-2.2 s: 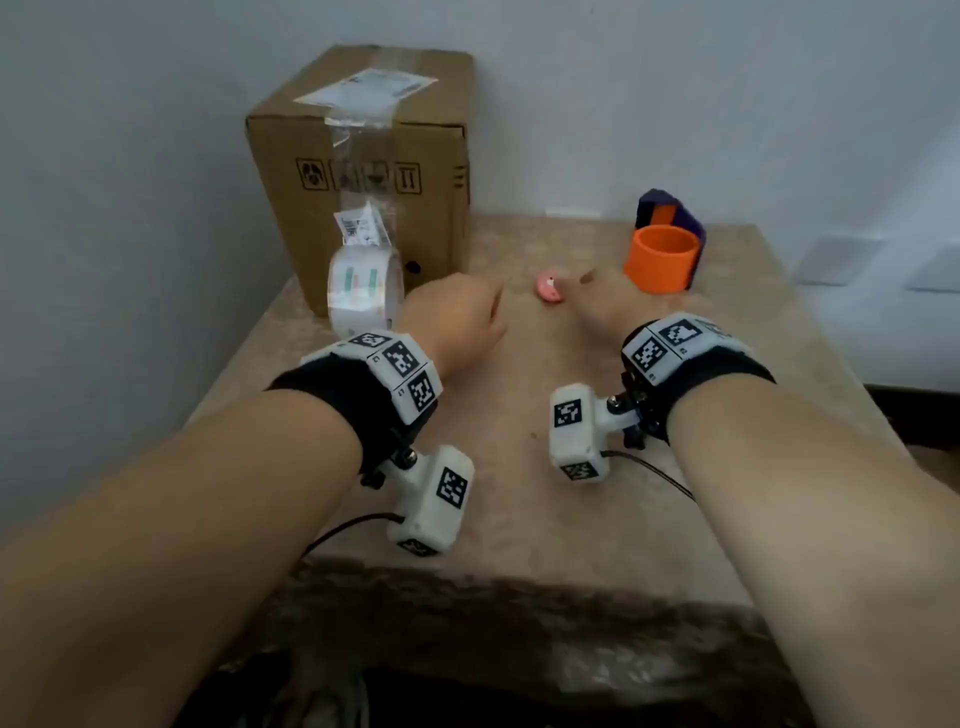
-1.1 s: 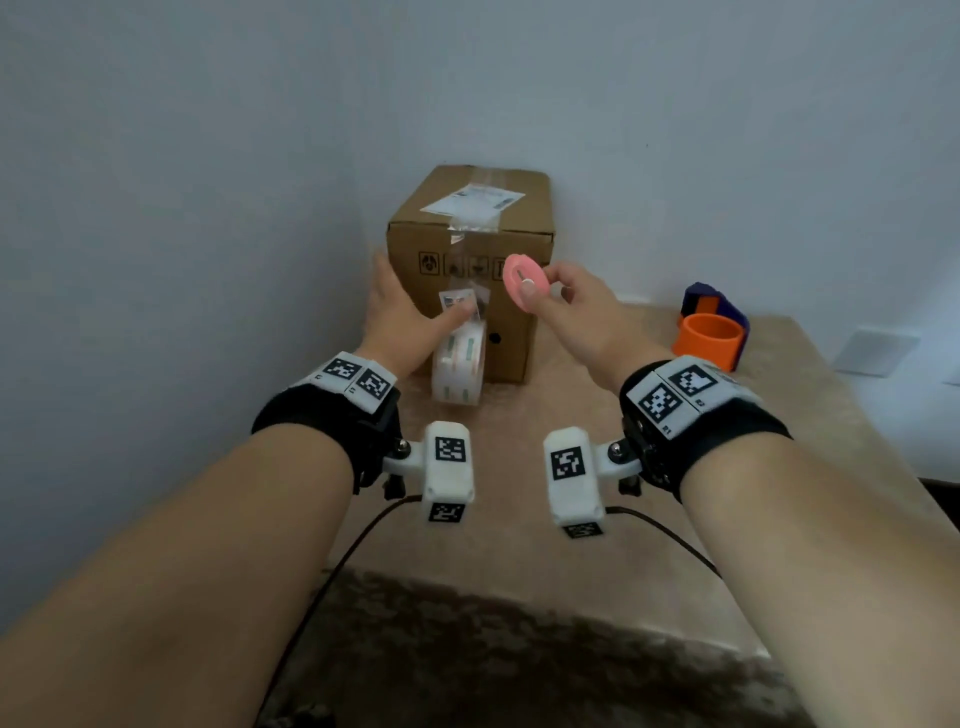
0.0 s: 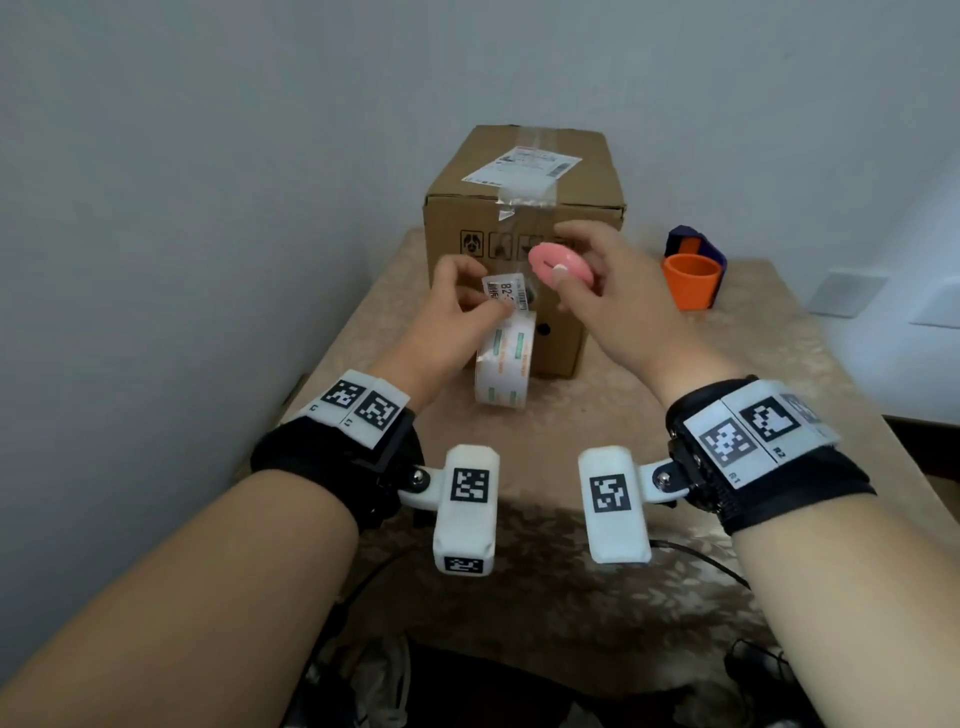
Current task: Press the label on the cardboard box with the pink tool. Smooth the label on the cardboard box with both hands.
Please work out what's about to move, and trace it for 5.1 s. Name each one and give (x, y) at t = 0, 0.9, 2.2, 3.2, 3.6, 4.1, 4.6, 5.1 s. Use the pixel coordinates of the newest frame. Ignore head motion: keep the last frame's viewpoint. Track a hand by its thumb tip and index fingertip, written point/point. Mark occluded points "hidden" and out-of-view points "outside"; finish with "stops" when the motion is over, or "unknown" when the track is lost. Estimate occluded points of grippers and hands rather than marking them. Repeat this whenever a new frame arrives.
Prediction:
pink oval cutter: (559, 266) (514, 296) (579, 299) (676, 335) (743, 372) (718, 379) hidden hidden
roll of transparent tape: (506, 357) (501, 360) (487, 379) (634, 395) (676, 319) (669, 328) (656, 345) (656, 345)
left hand: (506, 302)/(488, 277) (502, 312)/(506, 278) (504, 335)/(518, 285) (625, 338)/(642, 312) (709, 324)/(694, 312) (671, 321)/(681, 308) (522, 232)/(526, 219) (474, 270)/(470, 266)
right hand: (552, 270)/(548, 233) (511, 302)/(500, 286) (573, 298)/(559, 285) (663, 330)/(667, 310) (749, 368)/(736, 362) (718, 322)/(713, 299) (620, 269)/(615, 221) (560, 280)/(560, 191)

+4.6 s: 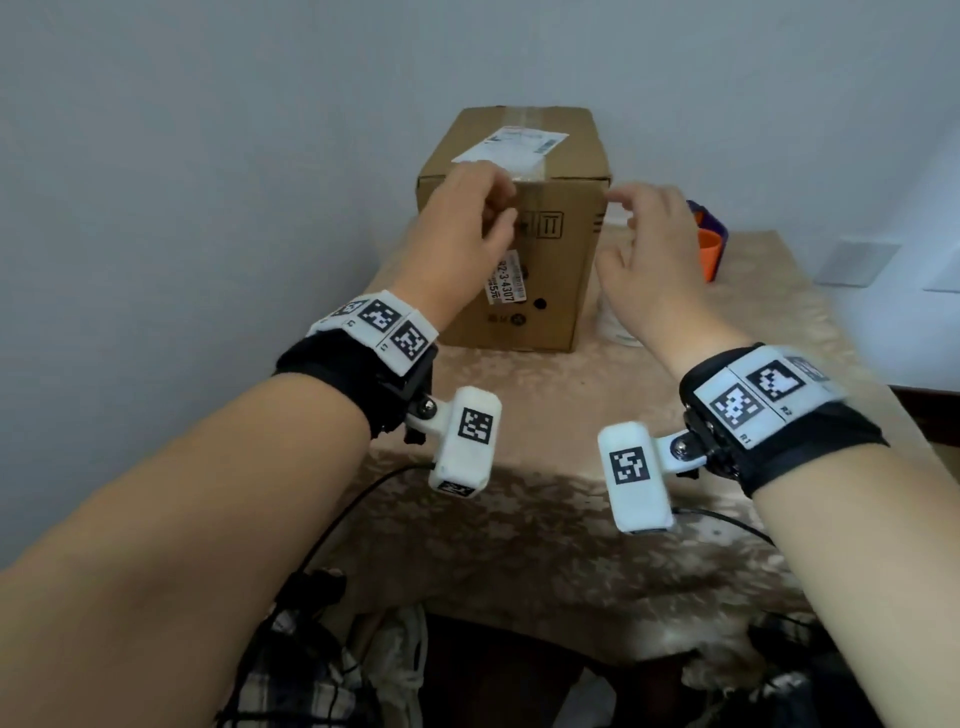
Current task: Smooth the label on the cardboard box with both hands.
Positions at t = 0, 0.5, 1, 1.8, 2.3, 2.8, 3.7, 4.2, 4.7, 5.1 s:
left hand: (513, 210)/(516, 197) (470, 250)/(467, 247) (485, 253)/(477, 251) (493, 259)/(499, 275) (487, 230)/(439, 217) (490, 304)/(431, 245) (531, 232)/(488, 172) (529, 212)/(489, 174) (524, 264)/(489, 178) (523, 258)/(486, 184)
right hand: (610, 242)/(604, 195) (553, 256)/(549, 168) (552, 260)/(546, 177) (560, 263)/(547, 180) (525, 223)/(545, 173) (509, 254)/(553, 180) (562, 233)/(551, 174) (569, 222)/(548, 165) stops

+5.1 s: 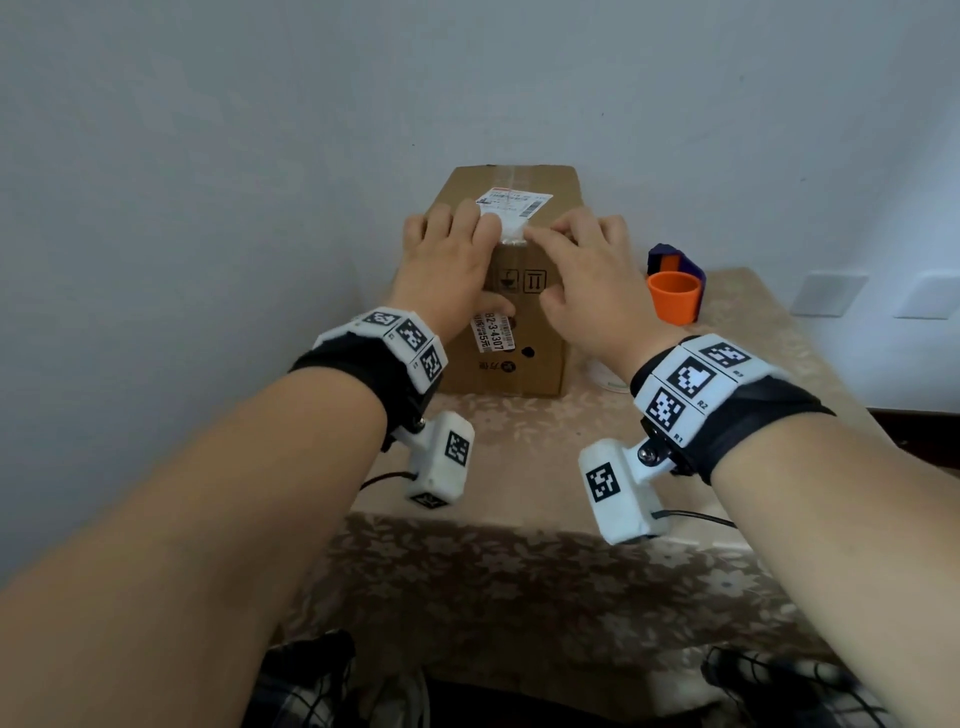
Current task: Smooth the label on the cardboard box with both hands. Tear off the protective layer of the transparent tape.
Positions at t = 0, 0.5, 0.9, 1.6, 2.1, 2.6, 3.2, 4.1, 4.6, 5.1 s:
roll of transparent tape: (611, 359) (611, 359) (611, 359) (611, 359) (656, 352) (635, 356) (572, 352) (595, 370) (595, 371) (584, 380)
cardboard box: (502, 276) (501, 273) (472, 268) (431, 247) stops
left hand: (513, 312)/(474, 242) (492, 216)/(465, 226) (418, 242)/(415, 208) (504, 218)/(503, 194) (645, 362)/(633, 346) (603, 359)/(612, 361) (575, 323)/(581, 325) (581, 346)/(594, 353) (580, 361)/(580, 368) (588, 364)/(595, 378)
right hand: (557, 282)/(534, 229) (559, 269)/(536, 221) (500, 272)/(513, 209) (583, 267)/(583, 212) (676, 381)/(681, 341) (601, 383)/(628, 310) (577, 340)/(576, 304) (572, 366)/(596, 311) (574, 375)/(595, 318) (568, 379)/(589, 330)

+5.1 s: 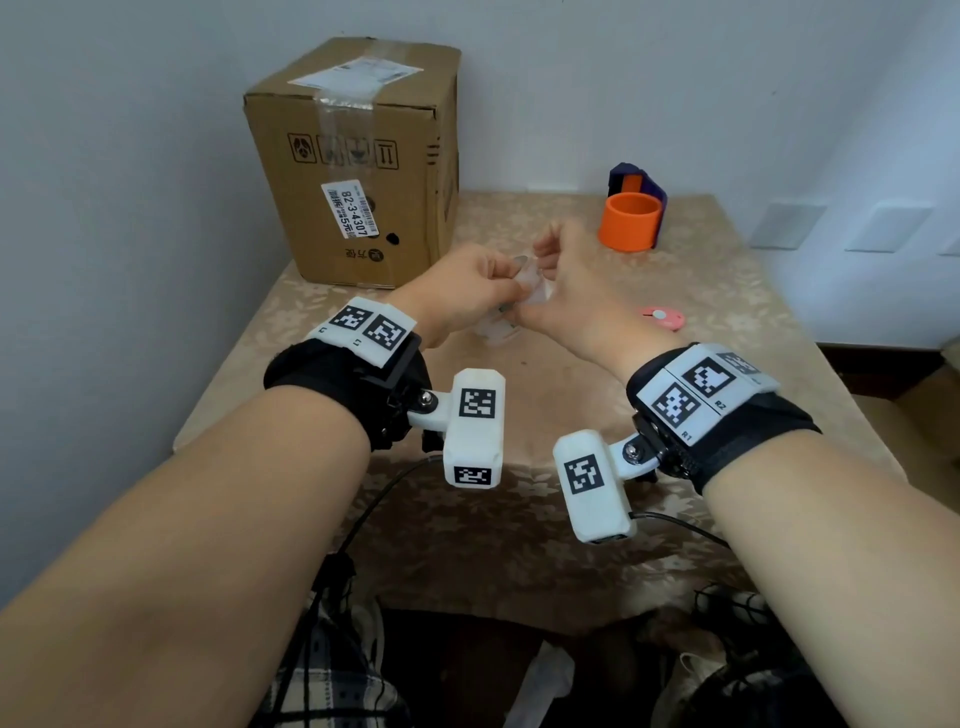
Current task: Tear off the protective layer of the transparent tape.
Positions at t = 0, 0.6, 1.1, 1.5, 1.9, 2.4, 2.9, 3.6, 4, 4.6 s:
left hand: (532, 288)/(540, 303) (523, 290)/(521, 305) (521, 288)/(523, 300) (519, 286)/(532, 289) (540, 296)/(532, 313) (532, 295)/(529, 308) (519, 290)/(531, 292) (529, 275)/(509, 298) (518, 266)/(503, 286) (525, 272)/(535, 268)
right hand: (511, 305)/(534, 250) (507, 305)/(532, 249) (509, 307)/(525, 258) (539, 277)/(519, 271) (545, 281)/(545, 282) (549, 284)/(550, 281) (547, 266)/(540, 266) (541, 277)/(556, 285) (546, 264)/(552, 268) (568, 228)/(577, 215)

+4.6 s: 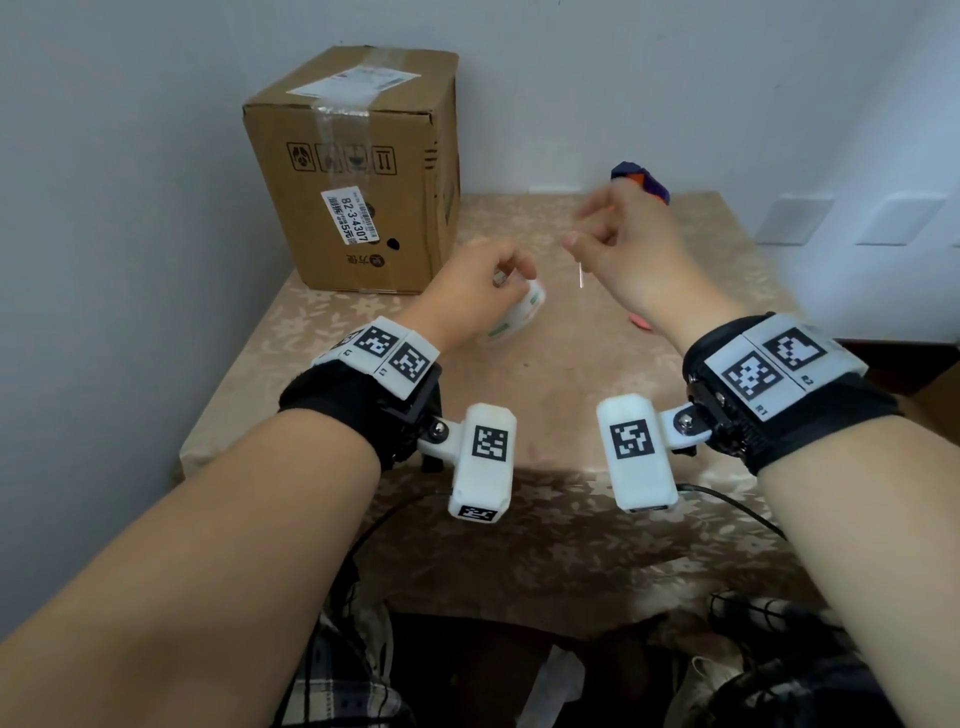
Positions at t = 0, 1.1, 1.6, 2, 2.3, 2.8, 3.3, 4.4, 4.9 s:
roll of transparent tape: (516, 308) (504, 309) (510, 311) (507, 309) (549, 327) (533, 315) (541, 324) (552, 300) (548, 298)
left hand: (525, 275)/(535, 271) (524, 269)/(527, 267) (529, 270)/(536, 267) (525, 268)/(529, 275) (545, 267)/(546, 257) (549, 254)/(545, 249) (537, 252)/(541, 247) (536, 284)/(531, 263) (529, 273)/(529, 273)
right hand: (567, 229)/(576, 216) (553, 265)/(549, 242) (553, 270)/(550, 269) (574, 240)/(551, 225) (566, 226)/(552, 213) (555, 239)/(541, 243) (533, 263)/(554, 234) (541, 306)/(531, 264) (553, 300)/(539, 252)

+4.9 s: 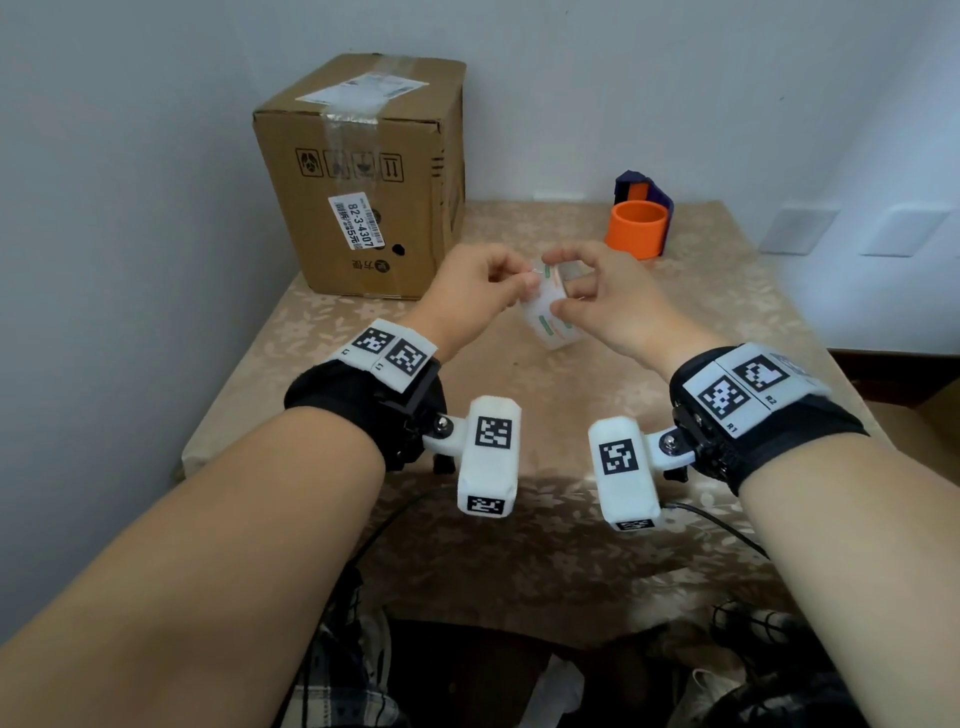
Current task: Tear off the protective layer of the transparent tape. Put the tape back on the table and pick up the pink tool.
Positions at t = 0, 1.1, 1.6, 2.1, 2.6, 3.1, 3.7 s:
pink oval cutter: hidden hidden hidden hidden (656, 330) (613, 244) (582, 246)
roll of transparent tape: (552, 306) (551, 268) (535, 189) (521, 225) (518, 211) (518, 211) (526, 226)
left hand: (534, 280)/(533, 281) (569, 226)/(557, 241) (548, 207)/(553, 202) (510, 233)/(519, 231) (553, 253)/(543, 247) (540, 227)/(538, 239) (527, 213)/(528, 219)
right hand: (557, 308)/(544, 260) (561, 263)/(557, 225) (578, 215)/(585, 187) (629, 239)/(615, 228) (644, 329)/(654, 321) (604, 271)/(600, 269) (577, 245)/(593, 261)

